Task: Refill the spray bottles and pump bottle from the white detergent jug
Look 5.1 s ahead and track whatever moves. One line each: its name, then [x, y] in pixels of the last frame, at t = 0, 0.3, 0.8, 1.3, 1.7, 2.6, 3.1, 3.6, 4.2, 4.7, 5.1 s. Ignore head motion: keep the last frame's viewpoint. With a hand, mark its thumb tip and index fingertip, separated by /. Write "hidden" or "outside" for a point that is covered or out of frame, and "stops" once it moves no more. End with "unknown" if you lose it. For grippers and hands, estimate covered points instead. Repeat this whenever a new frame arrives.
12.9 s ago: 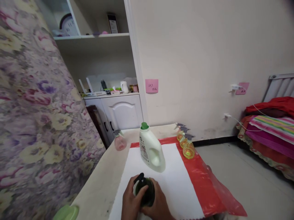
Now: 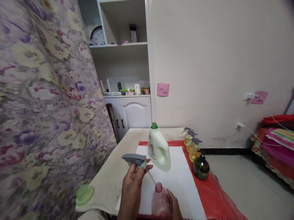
pink translucent spray bottle: hidden hidden hidden [150, 183] [150, 184] [146, 177] [146, 175] [144, 179] [143, 181] stops
gray and green spray head with tube: [137, 160] [129, 146] [133, 163] [133, 163] [132, 162] stops
white detergent jug with green spout: [158, 149] [158, 149] [158, 149] [158, 149] [158, 149] [158, 150] [157, 150] [162, 150] [176, 173] [172, 178] [172, 177]
left hand: [143, 166]/[144, 159] [132, 152]/[135, 147] [130, 169]/[134, 165] unknown

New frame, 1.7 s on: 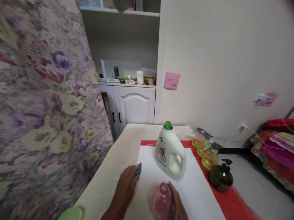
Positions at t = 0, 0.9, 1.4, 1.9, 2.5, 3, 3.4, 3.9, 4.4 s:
pink translucent spray bottle: [163, 201] [164, 198] [162, 193] [160, 200] [160, 203] [159, 205] stops
white detergent jug with green spout: [170, 153] [170, 154] [169, 153] [182, 157] [216, 198] [209, 205] [209, 204] [211, 202] [212, 200]
left hand: [138, 175]/[140, 168] [167, 191]/[170, 186] [167, 193]/[170, 185] [164, 190]/[167, 183] [165, 190]/[168, 183] [166, 191]/[169, 186] stops
right hand: [160, 218]/[170, 183] [181, 160]/[182, 156] [176, 153]/[180, 161] [194, 151]/[200, 167] [229, 201]/[241, 213] [223, 216]/[228, 218] [220, 212]/[225, 215] unknown

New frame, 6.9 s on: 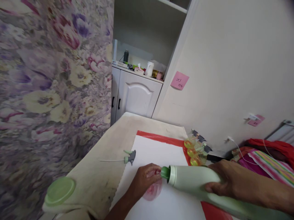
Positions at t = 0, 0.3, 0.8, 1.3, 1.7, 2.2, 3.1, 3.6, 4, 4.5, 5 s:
white detergent jug with green spout: [208, 187] [208, 187] [209, 187] [211, 188] [211, 189] [212, 188] [214, 188] stops

